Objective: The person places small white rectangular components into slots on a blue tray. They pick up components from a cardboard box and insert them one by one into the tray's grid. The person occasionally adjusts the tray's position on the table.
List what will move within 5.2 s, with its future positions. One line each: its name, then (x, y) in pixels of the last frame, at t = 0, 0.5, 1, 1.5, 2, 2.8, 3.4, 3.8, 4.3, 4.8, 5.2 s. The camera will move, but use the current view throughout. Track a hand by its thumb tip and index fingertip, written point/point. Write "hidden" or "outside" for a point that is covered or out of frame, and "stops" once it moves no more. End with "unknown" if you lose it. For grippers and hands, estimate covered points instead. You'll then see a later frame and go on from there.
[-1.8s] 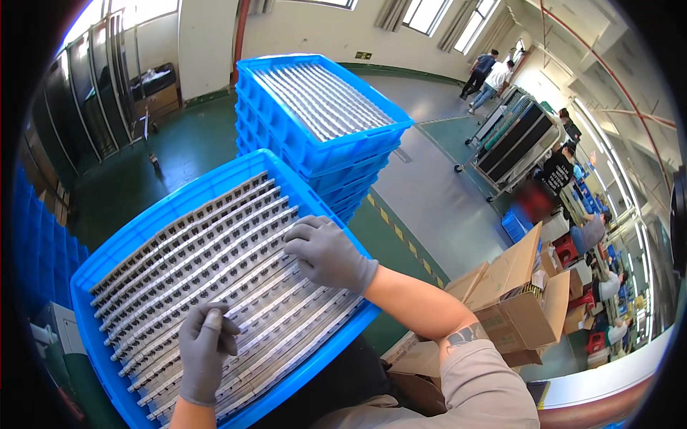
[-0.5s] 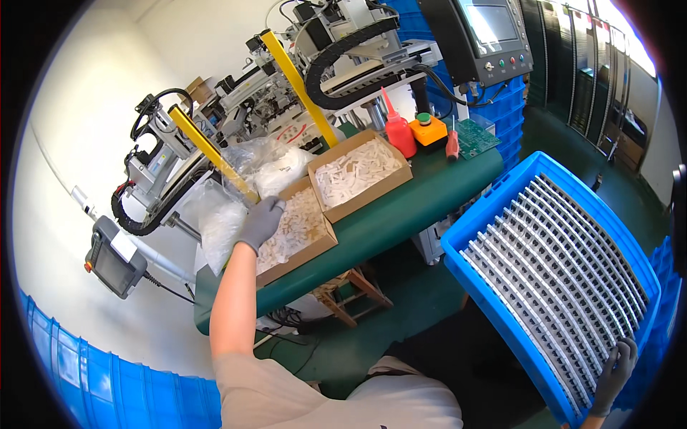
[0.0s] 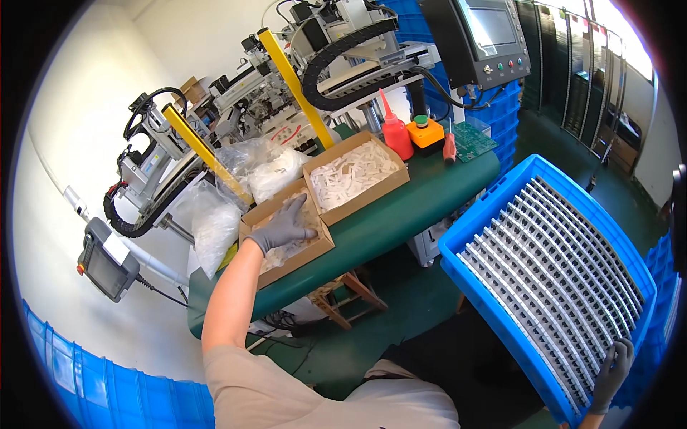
handful of small white plastic components: hidden hidden hidden hidden (261, 219) (410, 271) (558, 311) (555, 321) (551, 327) stops
small white rectangular component: hidden hidden hidden hidden hidden hidden hidden (583, 333) (615, 346) (606, 339) (605, 338)
left hand: (312, 227)/(303, 196) (307, 216)/(304, 205) (308, 213)/(301, 211) (299, 204)/(296, 203) (252, 192)/(261, 204) (402, 183)/(405, 209) (567, 277)/(566, 296) (563, 282)/(564, 297) (559, 297)/(562, 314) stops
right hand: (616, 351)/(617, 348) (615, 352)/(616, 348) (613, 354)/(614, 351) (612, 353)/(612, 352) (610, 353)/(611, 352) (587, 354)/(595, 336) (558, 332)/(562, 323) (589, 336)/(593, 333) (616, 348)/(620, 344) (607, 343)/(609, 339) (607, 346)/(609, 339)

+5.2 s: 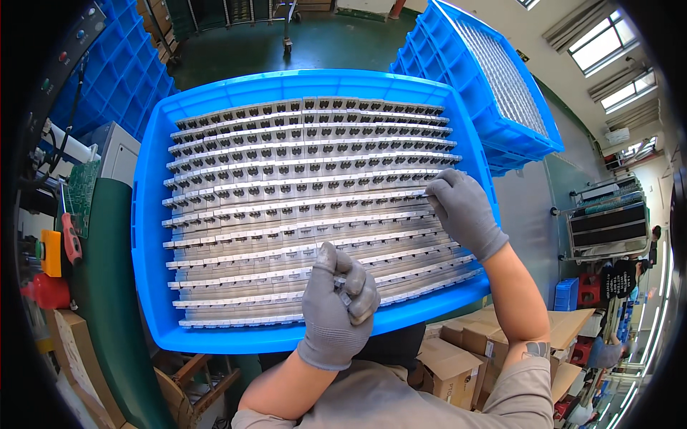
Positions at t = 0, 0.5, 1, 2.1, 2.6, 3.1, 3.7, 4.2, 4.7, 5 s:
handful of small white plastic components: (342, 290) (351, 288) (364, 278) (351, 285) (350, 288) (356, 283) (362, 281) (368, 303) (359, 290) (359, 290)
small white rectangular component: hidden hidden (361, 271) (415, 193) (415, 195) hidden hidden hidden hidden hidden
small white rectangular component: hidden hidden hidden hidden hidden hidden (363, 266) (348, 272) (410, 192) (402, 194)
left hand: (318, 247)/(345, 267) (324, 246)/(355, 257) (341, 247)/(377, 251) (327, 245)/(359, 256) (324, 246)/(362, 255) (333, 248)/(370, 253) (341, 246)/(381, 255) (340, 246)/(374, 260) (331, 246)/(369, 263) (331, 247)/(369, 263)
right hand: (438, 197)/(435, 190) (411, 252)/(405, 234) (377, 283)/(372, 270) (422, 196)/(425, 193) (430, 201)/(425, 195) (371, 269)/(361, 254) (379, 272)/(378, 262) (365, 274)/(367, 265) (417, 194)/(418, 189) (410, 199)/(412, 193)

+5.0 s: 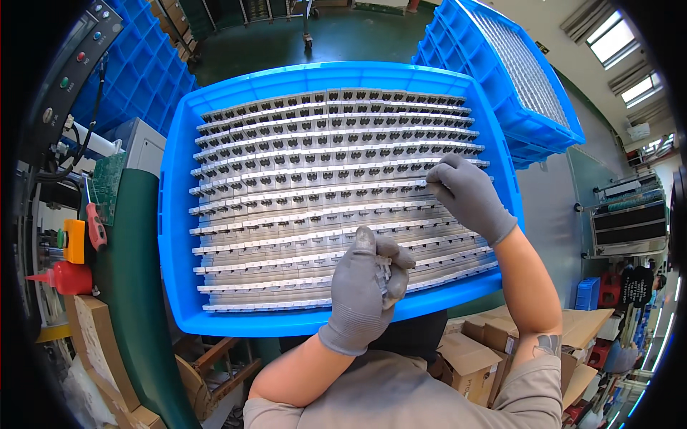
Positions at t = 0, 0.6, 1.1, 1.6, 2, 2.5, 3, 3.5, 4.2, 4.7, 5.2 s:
small white rectangular component: hidden hidden hidden (385, 252) (394, 248) (414, 184) (414, 186) (416, 185) hidden hidden hidden
left hand: (356, 232)/(393, 248) (358, 232)/(393, 249) (352, 230)/(398, 235) (365, 229)/(407, 232) (362, 229)/(399, 238) (363, 230)/(397, 241) (363, 231)/(398, 241) (360, 231)/(399, 241) (364, 230)/(403, 241) (356, 228)/(400, 234) (363, 227)/(402, 239)
right hand: (434, 188)/(436, 182) (436, 187)/(435, 180) (412, 242)/(405, 230) (404, 255)/(403, 249) (412, 241)/(410, 235) (424, 187)/(425, 184) (429, 191)/(423, 185) (434, 194)/(423, 189) (439, 187)/(433, 179) (419, 228)/(411, 212) (403, 252)/(399, 244)

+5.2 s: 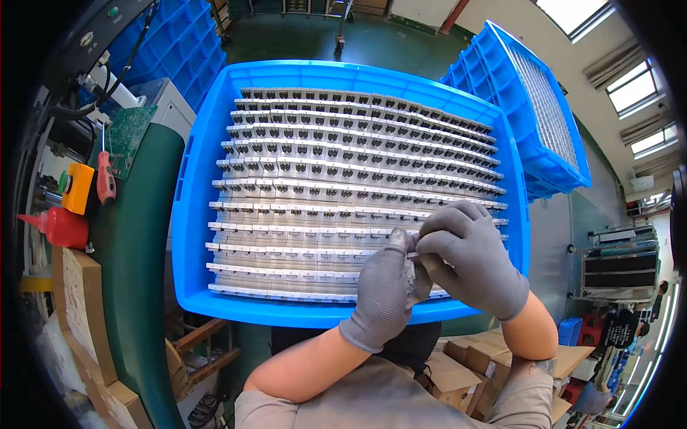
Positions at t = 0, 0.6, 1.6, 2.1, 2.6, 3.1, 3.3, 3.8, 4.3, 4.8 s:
handful of small white plastic components: (410, 275) hidden hidden hidden hidden hidden hidden (362, 227) hidden hidden
small white rectangular component: (413, 254) (434, 201) (425, 197) (423, 197) (426, 198) (424, 199) (425, 199) hidden hidden hidden
small white rectangular component: hidden hidden hidden hidden hidden hidden hidden hidden (373, 191) (396, 185)
left hand: (394, 230)/(428, 247) (408, 233)/(432, 246) (434, 248)/(453, 267) (396, 229)/(415, 252) (358, 156)/(374, 183) (349, 159)/(367, 184) (346, 160)/(368, 187) (351, 168)/(380, 211) (360, 166)/(382, 202) (296, 119)/(326, 151)
right hand: (429, 259)/(428, 251) (442, 200)/(443, 199) (433, 202)/(435, 198) (430, 200)/(434, 197) (435, 200)/(437, 197) (433, 204)/(435, 197) (438, 205)/(436, 198) (377, 218)/(369, 199) (380, 199)/(384, 189) (403, 184)/(404, 180)

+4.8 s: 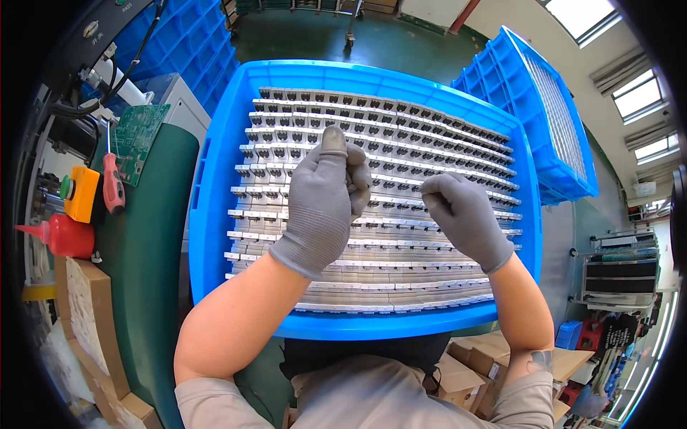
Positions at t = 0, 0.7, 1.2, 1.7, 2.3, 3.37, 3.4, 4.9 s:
small white rectangular component: (422, 196) (442, 206) hidden hidden hidden hidden hidden hidden
small white rectangular component: hidden hidden hidden (405, 197) (430, 204) (438, 205) (438, 204) hidden
left hand: (328, 127)/(359, 161) (344, 137)/(369, 171) (366, 159)/(403, 200) (388, 170)/(408, 206) (390, 164)/(397, 196) (376, 156)/(395, 191) (376, 157)/(396, 193) (393, 178)/(405, 226)
right hand: (429, 195)/(430, 192) (445, 210)/(446, 205) (421, 217)/(414, 203) (415, 207)/(415, 196) (439, 209)/(439, 204) (443, 211)/(439, 201) (443, 209)/(440, 199) (419, 210)/(410, 207)

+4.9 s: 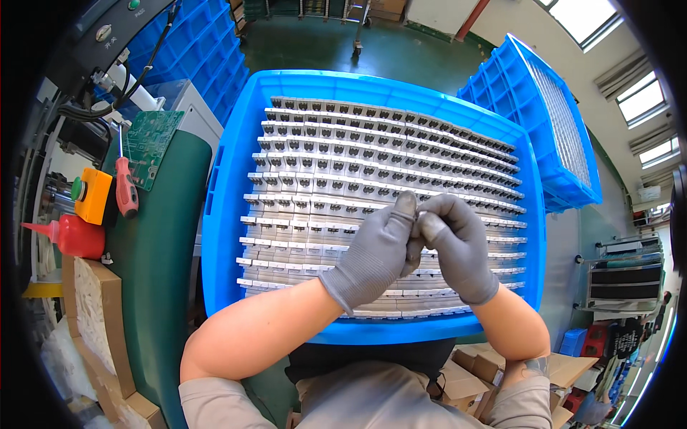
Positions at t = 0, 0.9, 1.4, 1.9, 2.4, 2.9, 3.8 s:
handful of small white plastic components: hidden hidden hidden (328, 293) (338, 290) (296, 285) (291, 286)
small white rectangular component: (419, 216) (390, 230) (386, 227) hidden hidden hidden hidden
small white rectangular component: hidden hidden hidden hidden (354, 292) (393, 213) (373, 228)
left hand: (403, 188)/(414, 234) (261, 255)/(283, 300) (276, 258)/(305, 299) (290, 255)/(322, 259) (299, 258)/(334, 240) (257, 256)/(281, 245) (252, 256)/(276, 250)
right hand: (427, 219)/(419, 216) (398, 233)/(401, 230) (396, 232)/(401, 229) (390, 265)/(382, 248) (360, 303)/(358, 290) (398, 222)/(398, 211) (382, 232)/(385, 229)

